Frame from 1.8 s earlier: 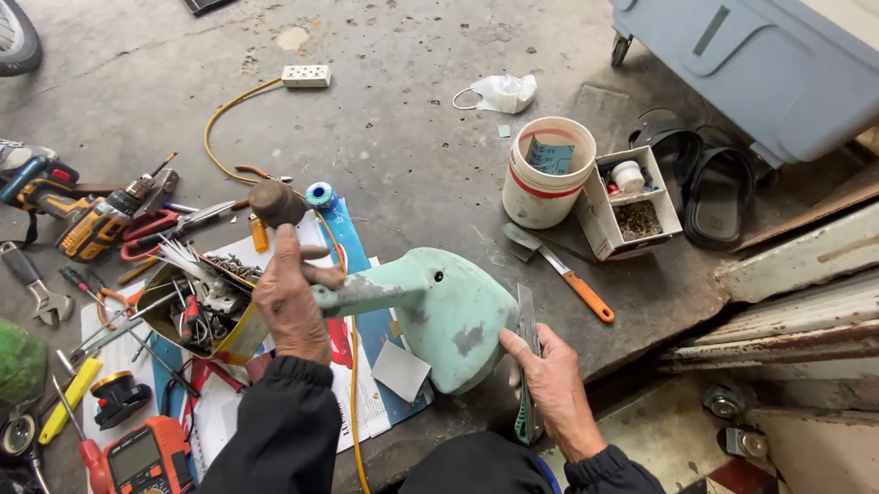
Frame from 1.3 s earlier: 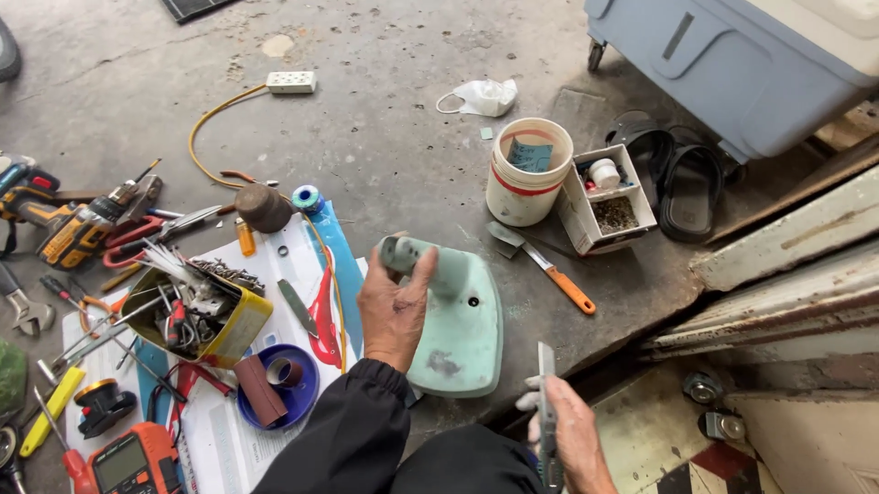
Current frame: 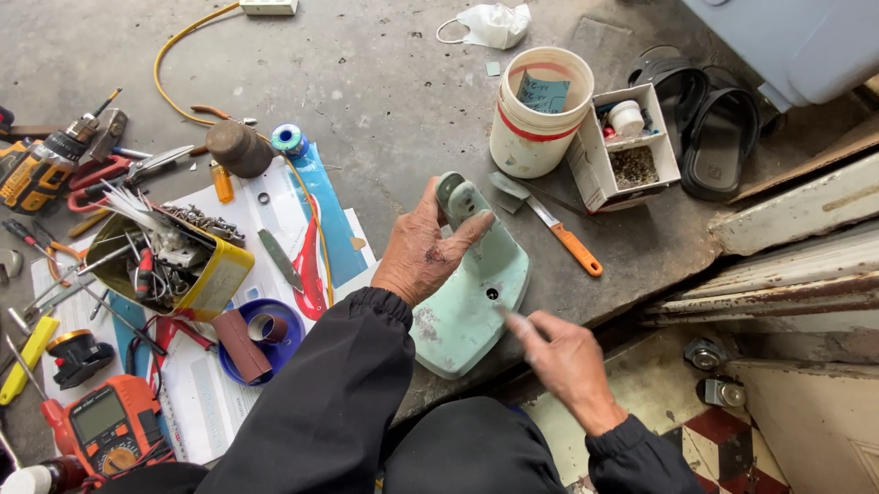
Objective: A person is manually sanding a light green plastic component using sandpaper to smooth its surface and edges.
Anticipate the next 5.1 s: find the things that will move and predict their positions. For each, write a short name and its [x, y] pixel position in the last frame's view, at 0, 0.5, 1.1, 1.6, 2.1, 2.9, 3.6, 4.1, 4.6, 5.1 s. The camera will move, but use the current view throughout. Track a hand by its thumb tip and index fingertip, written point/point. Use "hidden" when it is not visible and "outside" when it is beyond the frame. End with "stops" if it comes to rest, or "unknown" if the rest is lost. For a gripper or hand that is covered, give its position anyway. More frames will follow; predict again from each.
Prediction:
light green plastic fan base: [471, 288] [478, 303] [489, 317] stops
green-handled utility knife: [529, 336] [537, 338] [540, 357] [534, 364] [537, 359] [538, 362] [531, 374] [530, 375] [539, 359] [538, 358]
left hand: [485, 222]/[465, 197] [494, 263]/[478, 224] [508, 294]/[495, 246] [513, 295]/[498, 245] [515, 295]/[499, 246] [516, 297]/[500, 250] [516, 294]/[501, 247] [512, 294]/[498, 247] [518, 286]/[499, 243] [514, 283]/[495, 241]
right hand: [506, 319]/[527, 360] [526, 326]/[537, 355] [526, 348]/[533, 366] [519, 351]/[520, 365] [524, 348]/[533, 371] [527, 352]/[533, 370] [519, 361]/[525, 373] [517, 361]/[525, 379] [529, 344]/[530, 367] [525, 342]/[528, 365]

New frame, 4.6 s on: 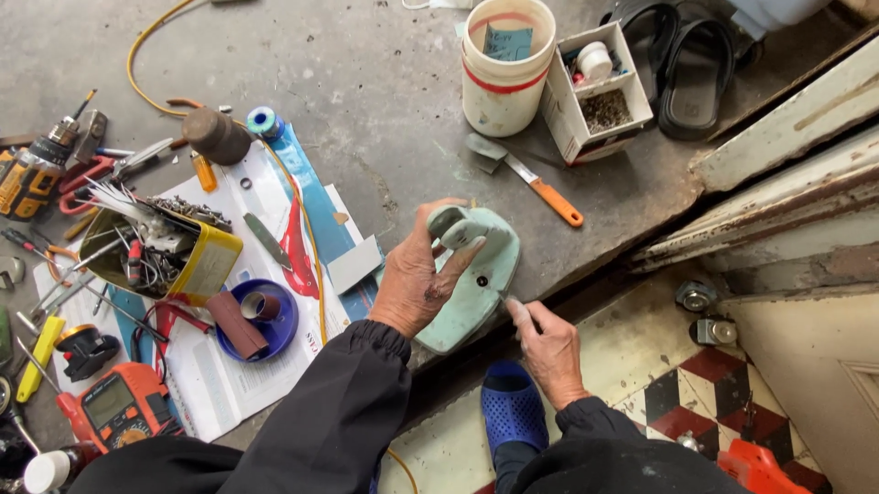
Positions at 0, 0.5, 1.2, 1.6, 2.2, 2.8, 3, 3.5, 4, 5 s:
green-handled utility knife: [523, 320] [523, 319] [523, 317] [522, 318] [532, 294] [531, 299] [533, 299] [534, 293] [532, 292] [527, 304]
right hand: [512, 306]/[515, 328] [508, 304]/[514, 327] [509, 306]/[517, 328] [508, 305]/[517, 328] [511, 280]/[527, 305] [512, 290]/[530, 311] [514, 291]/[531, 314] [515, 283]/[531, 307] [510, 287]/[530, 309] [508, 296]/[525, 323]

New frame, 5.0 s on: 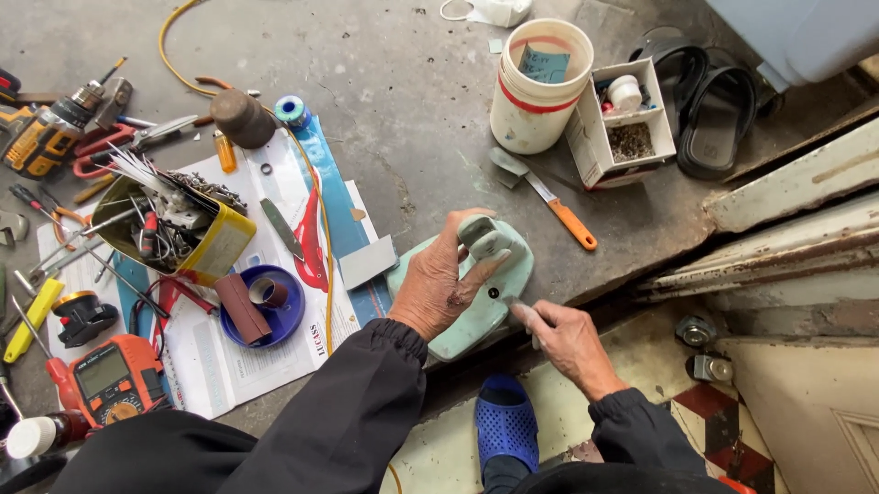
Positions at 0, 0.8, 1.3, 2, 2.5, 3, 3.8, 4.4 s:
light green plastic fan base: [477, 291] [448, 265] [425, 243] [425, 243] [425, 243] [425, 243] [425, 243] [443, 252]
green-handled utility knife: [536, 321] [573, 236] [538, 204] [549, 218] stops
grey sandpaper piece: [368, 262] [368, 262] [368, 262] [452, 284] [458, 284] [477, 310] [514, 225] [467, 213]
left hand: [505, 258]/[489, 214] [451, 210]/[414, 187] [353, 210]/[337, 204] [430, 301]/[438, 292] [451, 301]/[466, 293] [450, 292]/[454, 287] [393, 162]/[385, 149] [480, 128]/[457, 133]
right hand: [518, 312]/[531, 339] [561, 233]/[558, 225] [530, 212]/[541, 198] [520, 283]/[485, 256] [532, 291]/[486, 273] [519, 297]/[501, 270] [512, 257]/[515, 219] [462, 255]/[464, 224]

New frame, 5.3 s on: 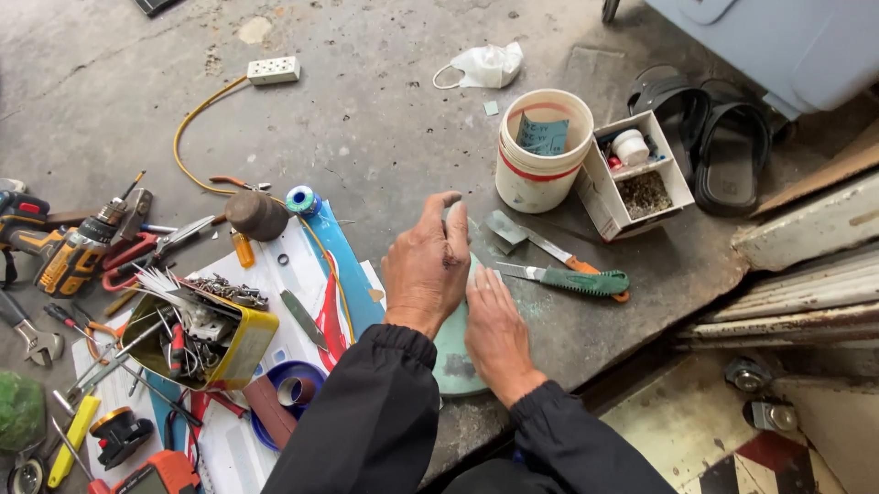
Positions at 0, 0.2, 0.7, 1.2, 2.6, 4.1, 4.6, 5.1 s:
light green plastic fan base: [455, 327] [454, 322] [463, 331] [472, 336] stops
grey sandpaper piece: [478, 274] [478, 286] [492, 295] [508, 306] [501, 291] hidden hidden [488, 309]
left hand: [457, 209]/[455, 204] [454, 207]/[451, 200] [452, 218]/[450, 191] [460, 246]/[463, 215] [452, 242]/[450, 209] [459, 249]/[469, 236] stops
right hand: [482, 312]/[470, 276] [485, 326]/[469, 285] [482, 287]/[466, 248] [506, 354]/[493, 306] [487, 333]/[480, 293] [486, 315]/[481, 278] [505, 326]/[494, 284] [500, 343]/[493, 293]

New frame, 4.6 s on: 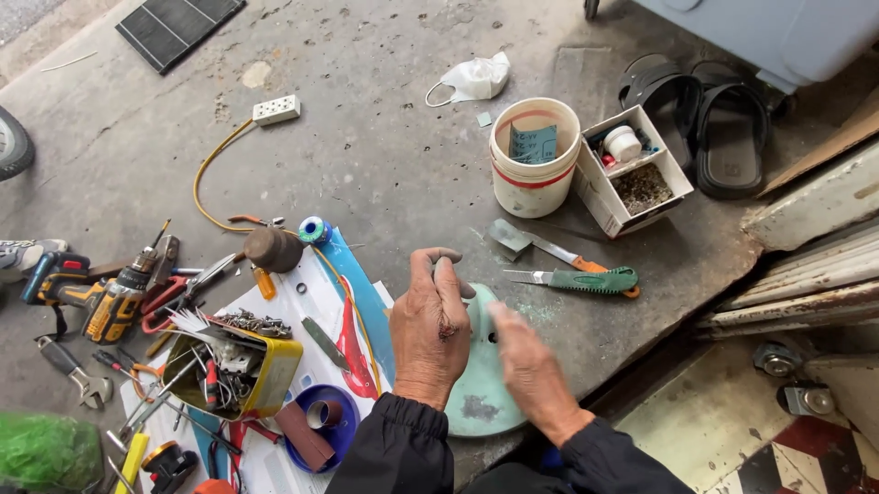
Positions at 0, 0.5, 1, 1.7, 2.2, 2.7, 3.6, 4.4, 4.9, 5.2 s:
grey sandpaper piece: hidden [490, 326] [488, 313] [489, 312] [485, 312] [488, 335] [503, 382] [500, 363] [493, 381] [485, 376]
right hand: [509, 341]/[494, 301] [507, 358]/[496, 308] [505, 344]/[493, 298] [505, 342]/[490, 296] [494, 344]/[485, 296] [490, 368]/[486, 326] [505, 416]/[503, 376] [499, 391]/[496, 356] [512, 398]/[485, 366] [504, 399]/[482, 368]

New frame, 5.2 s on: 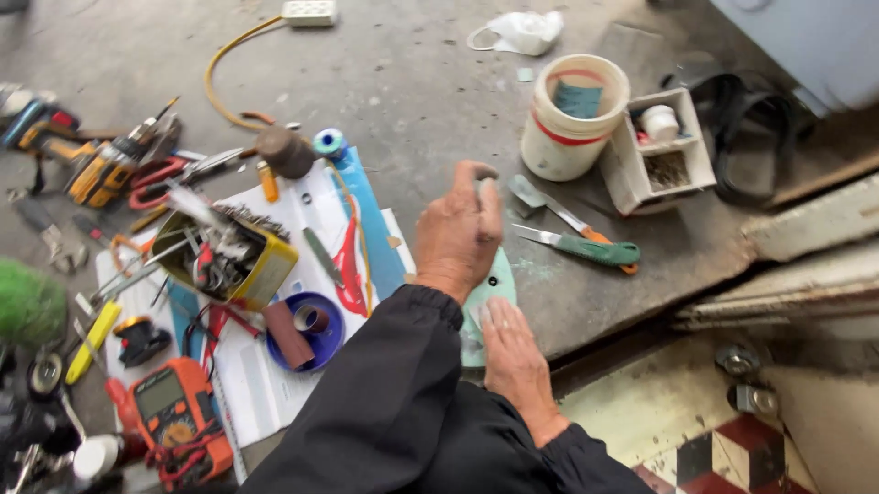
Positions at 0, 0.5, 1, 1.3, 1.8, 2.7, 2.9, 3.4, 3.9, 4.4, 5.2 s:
light green plastic fan base: [483, 299] [473, 298] [472, 296] [476, 293] [479, 284] [480, 295] [485, 289] [480, 295] [483, 296] [489, 291] [497, 286]
grey sandpaper piece: [481, 316] hidden hidden hidden hidden hidden hidden hidden [494, 287] [498, 295] [499, 282]
right hand: [493, 339]/[480, 307] [498, 322]/[488, 288] [496, 314]/[492, 282] [494, 306]/[494, 276] [499, 327]/[493, 292] [501, 333]/[486, 290] [473, 347]/[465, 313] [491, 329]/[487, 289] [500, 317]/[499, 279] [499, 318]/[499, 284] [502, 319]/[500, 275]

